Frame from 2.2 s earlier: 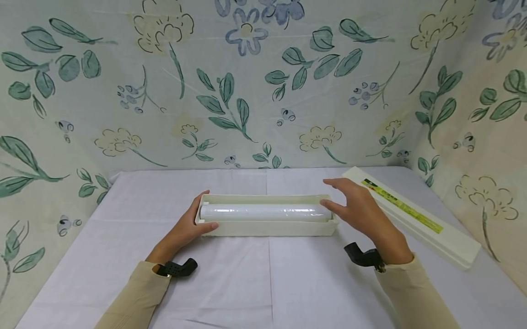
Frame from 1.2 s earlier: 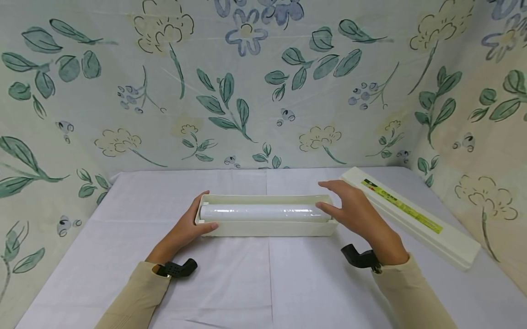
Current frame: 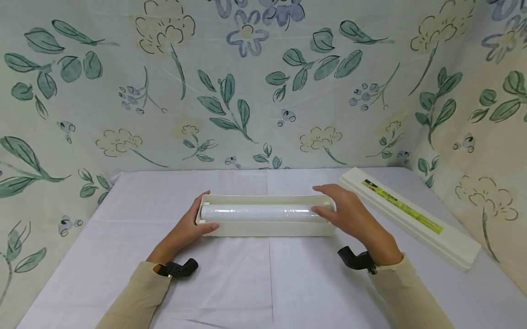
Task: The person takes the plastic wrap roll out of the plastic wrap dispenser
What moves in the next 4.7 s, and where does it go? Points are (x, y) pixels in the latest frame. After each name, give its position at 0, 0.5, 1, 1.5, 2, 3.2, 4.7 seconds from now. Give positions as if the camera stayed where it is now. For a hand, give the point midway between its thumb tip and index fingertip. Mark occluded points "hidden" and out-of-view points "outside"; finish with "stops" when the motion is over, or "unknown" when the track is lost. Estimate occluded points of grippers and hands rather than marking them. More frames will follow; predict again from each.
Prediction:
right hand: (318, 199) (315, 201) (314, 203) (312, 205) (308, 209) (306, 211) (305, 215)

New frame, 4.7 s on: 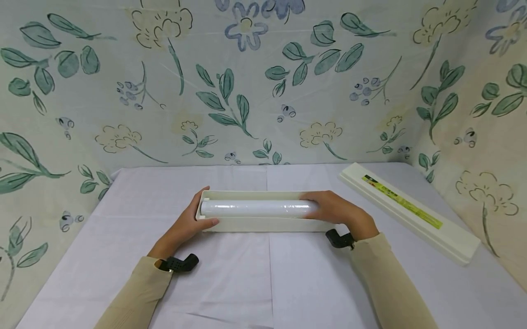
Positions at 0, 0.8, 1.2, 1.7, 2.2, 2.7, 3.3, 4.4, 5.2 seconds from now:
plastic wrap roll: (266, 208) (266, 208) (266, 208) (266, 208) (265, 207) (265, 206) (266, 206) (275, 205) (283, 199)
right hand: (305, 210) (304, 211) (305, 210) (306, 209) (305, 207) (305, 207) (306, 208) (312, 206) (323, 201)

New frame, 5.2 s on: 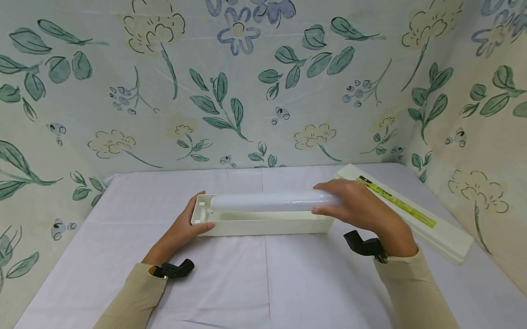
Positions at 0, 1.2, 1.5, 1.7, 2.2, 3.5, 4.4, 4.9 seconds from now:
plastic wrap roll: (278, 201) (290, 190) (296, 187) (298, 184) (305, 180) (315, 178) (322, 178) (324, 177)
right hand: (318, 202) (333, 194) (337, 191) (339, 190) (345, 186) (354, 184) (359, 183) (361, 183)

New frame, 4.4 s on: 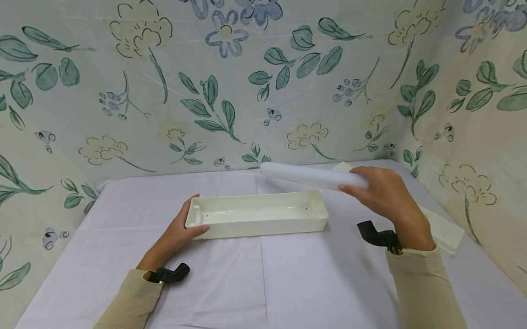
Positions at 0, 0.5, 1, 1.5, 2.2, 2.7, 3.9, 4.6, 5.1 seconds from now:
plastic wrap roll: (314, 177) (316, 177) (319, 176) (322, 176) (326, 176) (329, 176) (335, 176) stops
right hand: (350, 181) (352, 181) (355, 181) (358, 180) (361, 180) (363, 180) (369, 180) stops

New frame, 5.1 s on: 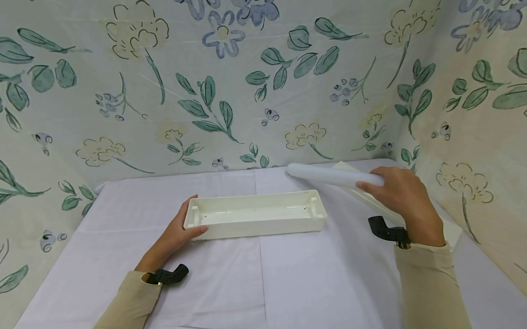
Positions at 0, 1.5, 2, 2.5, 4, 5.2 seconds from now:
plastic wrap roll: (336, 176) (338, 182) (338, 187) (339, 189) (340, 192) (340, 195)
right hand: (370, 181) (374, 188) (373, 196) (374, 201) (376, 203) (373, 211)

